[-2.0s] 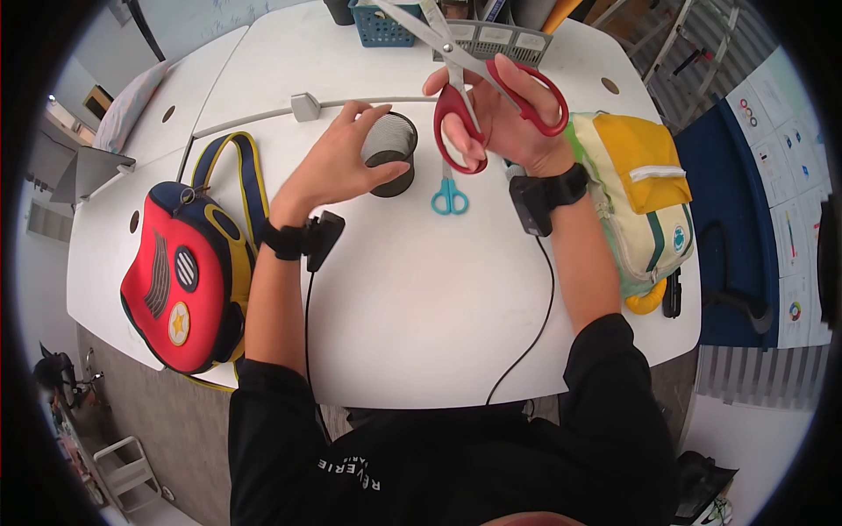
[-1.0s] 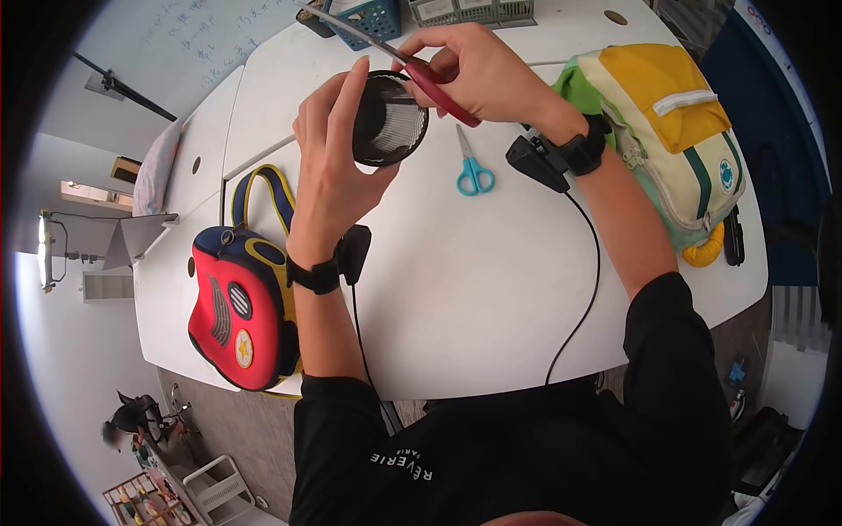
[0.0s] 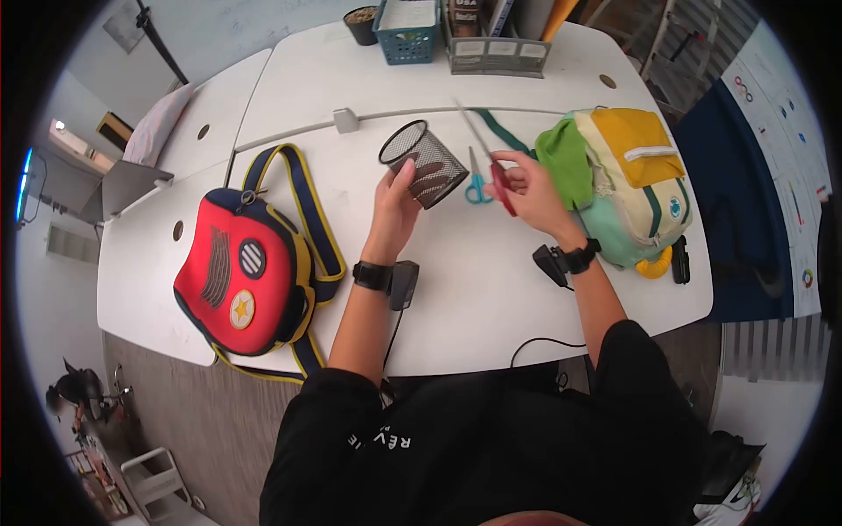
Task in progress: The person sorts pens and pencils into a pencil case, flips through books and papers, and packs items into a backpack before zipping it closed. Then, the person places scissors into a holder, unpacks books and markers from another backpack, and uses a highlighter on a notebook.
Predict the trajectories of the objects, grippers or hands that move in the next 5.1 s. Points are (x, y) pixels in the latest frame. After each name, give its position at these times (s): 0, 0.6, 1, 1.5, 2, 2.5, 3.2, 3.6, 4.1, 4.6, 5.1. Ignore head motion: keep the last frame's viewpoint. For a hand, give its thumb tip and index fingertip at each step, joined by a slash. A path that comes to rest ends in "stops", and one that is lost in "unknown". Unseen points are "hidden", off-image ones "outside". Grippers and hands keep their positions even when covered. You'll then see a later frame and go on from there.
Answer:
red-handled scissors: (493, 164) (503, 195) (503, 192) (512, 190) (510, 197) (497, 198) (499, 198) (499, 200) (495, 197) (485, 189) (487, 180)
black mesh pen holder: (424, 164) (411, 164) (416, 163) (422, 162) (421, 161) (420, 161) (425, 161) (426, 162) (456, 176) (437, 167) (454, 174)
left hand: (408, 163)/(425, 154) (382, 165)/(419, 153) (382, 165)/(421, 149) (390, 165)/(426, 150) (448, 182)/(399, 147) (431, 182)/(394, 144) (433, 180)/(405, 141) (432, 182)/(405, 144) (453, 193)/(438, 150) (440, 191)/(420, 150) (461, 202)/(435, 155)
right hand: (487, 191)/(491, 159) (531, 182)/(480, 203) (532, 186)/(481, 209) (535, 184)/(486, 201) (532, 190)/(480, 207) (518, 192)/(472, 213) (517, 193)/(475, 214) (511, 198)/(478, 213) (501, 205)/(483, 208) (523, 183)/(489, 191) (539, 179)/(514, 164)

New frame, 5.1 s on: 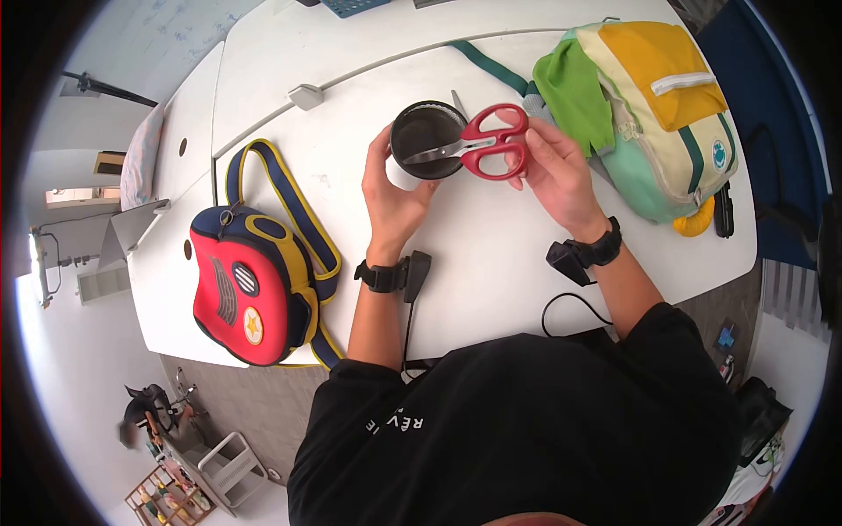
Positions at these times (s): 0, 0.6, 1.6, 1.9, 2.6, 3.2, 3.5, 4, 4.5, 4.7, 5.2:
red-handled scissors: (466, 146) (409, 99) (407, 88) (401, 77) (394, 93) (369, 81) (373, 77) outside outside stops
black mesh pen holder: (429, 139) (406, 138) (405, 138) (405, 138) (385, 134) (400, 119) (406, 114) (408, 24) (398, 10) stops
small teal scissors: (459, 105) (473, 134) (389, 85) (388, 121) (375, 127) (385, 114) (393, 108) (394, 11) outside stops
left hand: (444, 171)/(398, 123) (435, 162)/(380, 126) (429, 162)/(372, 126) (429, 163)/(372, 125) (416, 156)/(357, 131) (413, 162)/(371, 131) (412, 162)/(385, 133) (422, 171)/(417, 156) (418, 169)/(411, 156) (421, 167)/(416, 156) (422, 166)/(413, 147)
right hand: (535, 137)/(499, 117) (494, 144)/(497, 128) (398, 54)/(411, 51) (382, 111)/(383, 94) (445, 113)/(445, 65) (430, 141)/(401, 84) (417, 137)/(399, 72) (391, 37)/outside (416, 35)/outside (559, 28)/outside (704, 111)/(689, 100)

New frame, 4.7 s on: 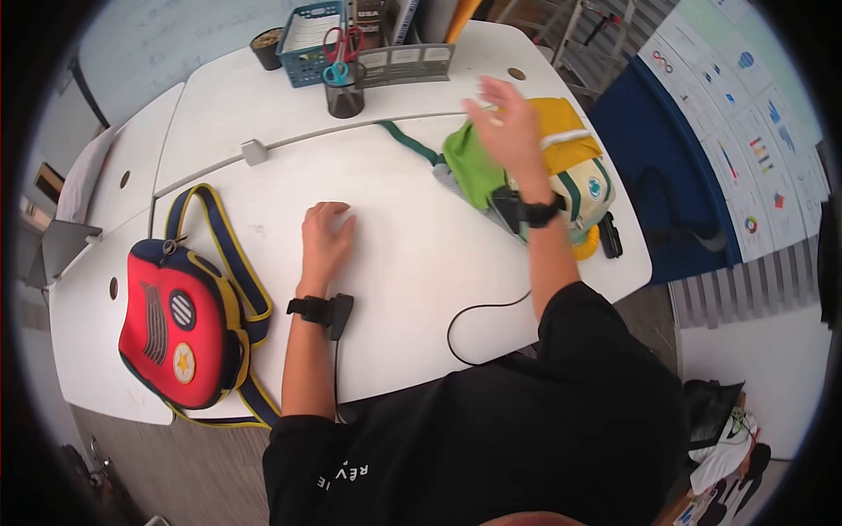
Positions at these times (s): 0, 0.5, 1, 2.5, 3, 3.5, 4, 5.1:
green, cream and yellow backpack: (542, 171) (518, 172) (416, 181) (460, 170) (450, 171) (447, 166) (431, 162) (407, 171)
left hand: (350, 219)/(347, 209) (353, 218)/(345, 202) (354, 204)/(335, 173) (486, 110)/(476, 104) (405, 114)/(390, 122) (372, 149)/(369, 144) (409, 170)/(406, 143) (411, 168)/(393, 130)
right hand: (468, 106)/(486, 81) (580, 158)/(569, 154) (472, 156)/(468, 139) (495, 111)/(488, 109) (473, 123)/(470, 111) (460, 121)/(456, 118) (449, 128)/(444, 128) (446, 118)/(420, 94)

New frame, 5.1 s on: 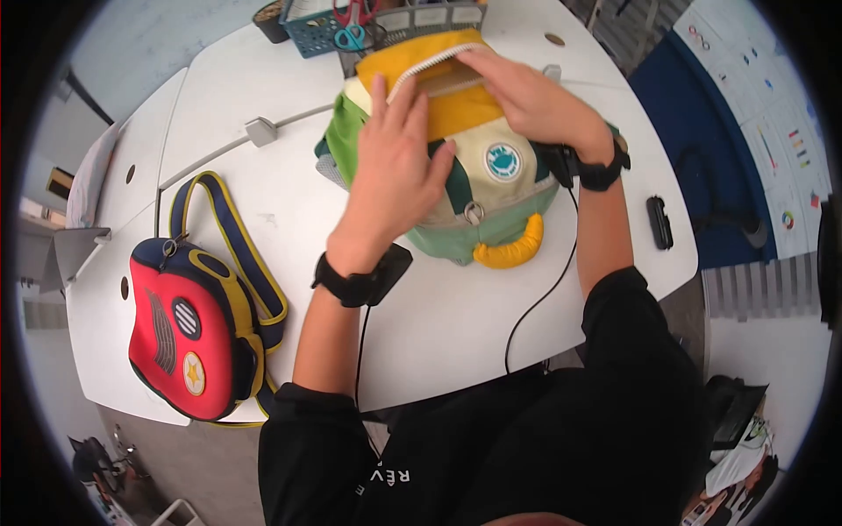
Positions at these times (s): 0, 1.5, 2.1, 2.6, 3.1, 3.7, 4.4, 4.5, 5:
green, cream and yellow backpack: (445, 147) (417, 158) (405, 165) (415, 163) (422, 160) (466, 136) (532, 125) stops
black marker: hidden hidden hidden (281, 90) (259, 115) (274, 108) (323, 104) (340, 105) (398, 33)
black marker: hidden hidden hidden (274, 99) (253, 131) (262, 124) (296, 102) (309, 97) (368, 117)
yellow highlighter: hidden hidden (513, 63) (295, 124) (253, 147) (264, 141) (295, 134) (309, 135) (350, 133)
left hand: (449, 144)/(424, 96) (418, 130)/(403, 93) (414, 123)/(395, 86) (286, 93)/(341, 73) (219, 120)/(244, 101) (240, 102)/(251, 82) (299, 82)/(321, 65) (316, 83)/(342, 71) (385, 90)/(396, 96)
right hand: (491, 82)/(457, 52) (453, 97)/(436, 79) (533, 88)/(509, 57) (337, 149)/(300, 68) (367, 202)/(325, 137) (442, 165)/(417, 124) (357, 54)/(366, 44) (325, 76)/(331, 82) outside

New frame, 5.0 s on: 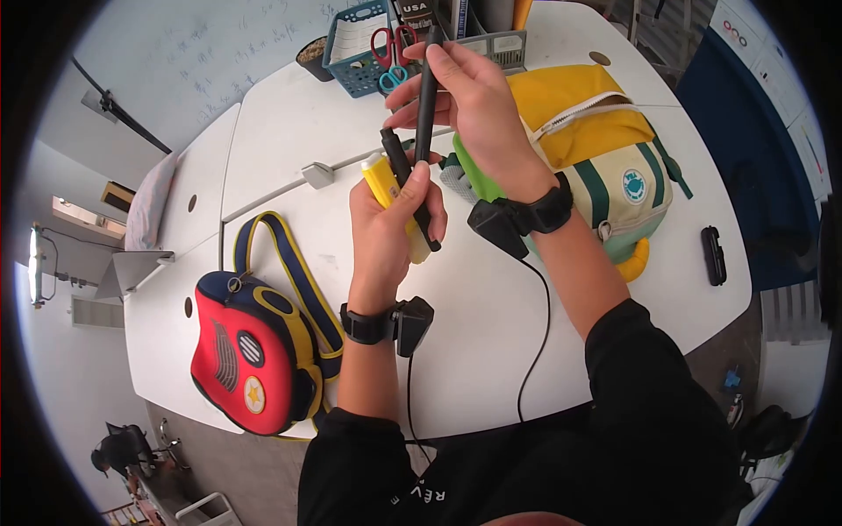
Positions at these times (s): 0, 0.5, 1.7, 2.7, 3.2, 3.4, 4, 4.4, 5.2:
black marker: (428, 99) (402, 102) (420, 101) (393, 124) (393, 143) (394, 135) (398, 93) (425, 85) hidden
black marker: (409, 187) (383, 175) (362, 179) (342, 187) (344, 191) (344, 182) (370, 189) (385, 148) (407, 143)
yellow highlighter: (393, 204) (370, 201) (348, 207) (338, 219) (338, 223) (340, 216) (358, 217) (367, 219) (380, 206)
left hand: (422, 161)/(436, 161) (413, 163)/(414, 186) (413, 181)/(407, 164) (395, 190)/(385, 180) (405, 204)/(386, 187) (396, 183)/(388, 178) (380, 164)/(404, 165) (390, 167)/(415, 172) (415, 170)/(411, 208)
right hand: (434, 49)/(405, 60) (385, 88)/(392, 106) (443, 29)/(406, 49) (396, 65)/(374, 95) (395, 75)/(368, 104) (397, 71)/(375, 92) (367, 122)/(367, 103) (377, 98)/(401, 117) (402, 59)/(398, 105)

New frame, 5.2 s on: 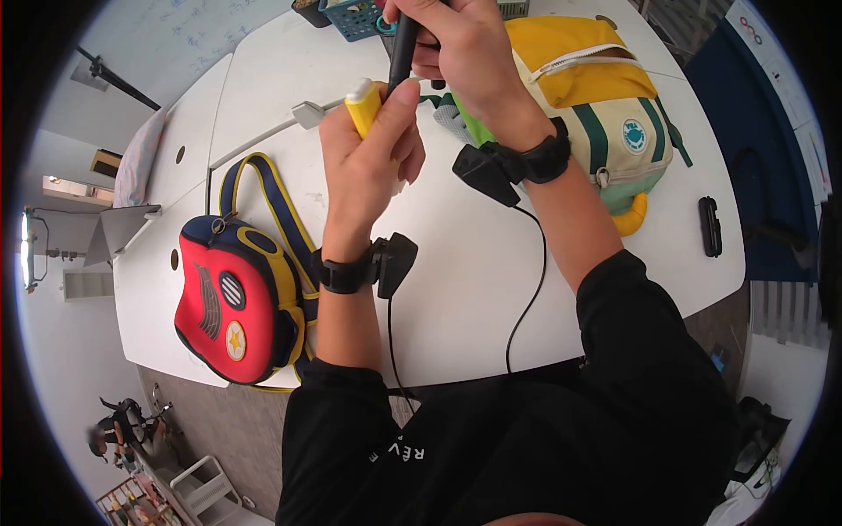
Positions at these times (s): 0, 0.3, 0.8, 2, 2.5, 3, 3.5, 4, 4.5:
black marker: (403, 55) (394, 48) outside (402, 45) (401, 50) (419, 62) (423, 59) (402, 30) hidden
yellow highlighter: (370, 118) (361, 147) (324, 141) (354, 122) (342, 124) (356, 128) (384, 120) (339, 104) (388, 54)
left hand: (409, 82)/(402, 123) (365, 86)/(377, 134) (379, 98)/(369, 143) (406, 102)/(380, 131) (387, 87)/(388, 119) (399, 93)/(382, 121) (426, 90)/(417, 122) (367, 124)/(345, 67) (412, 92)/(380, 69)
right hand: outside/(396, 19) outside/(398, 14) outside outside/(395, 9) outside/(407, 34) (470, 6)/(430, 51) outside/(424, 26) (349, 71)/(368, 64) outside/(383, 3)

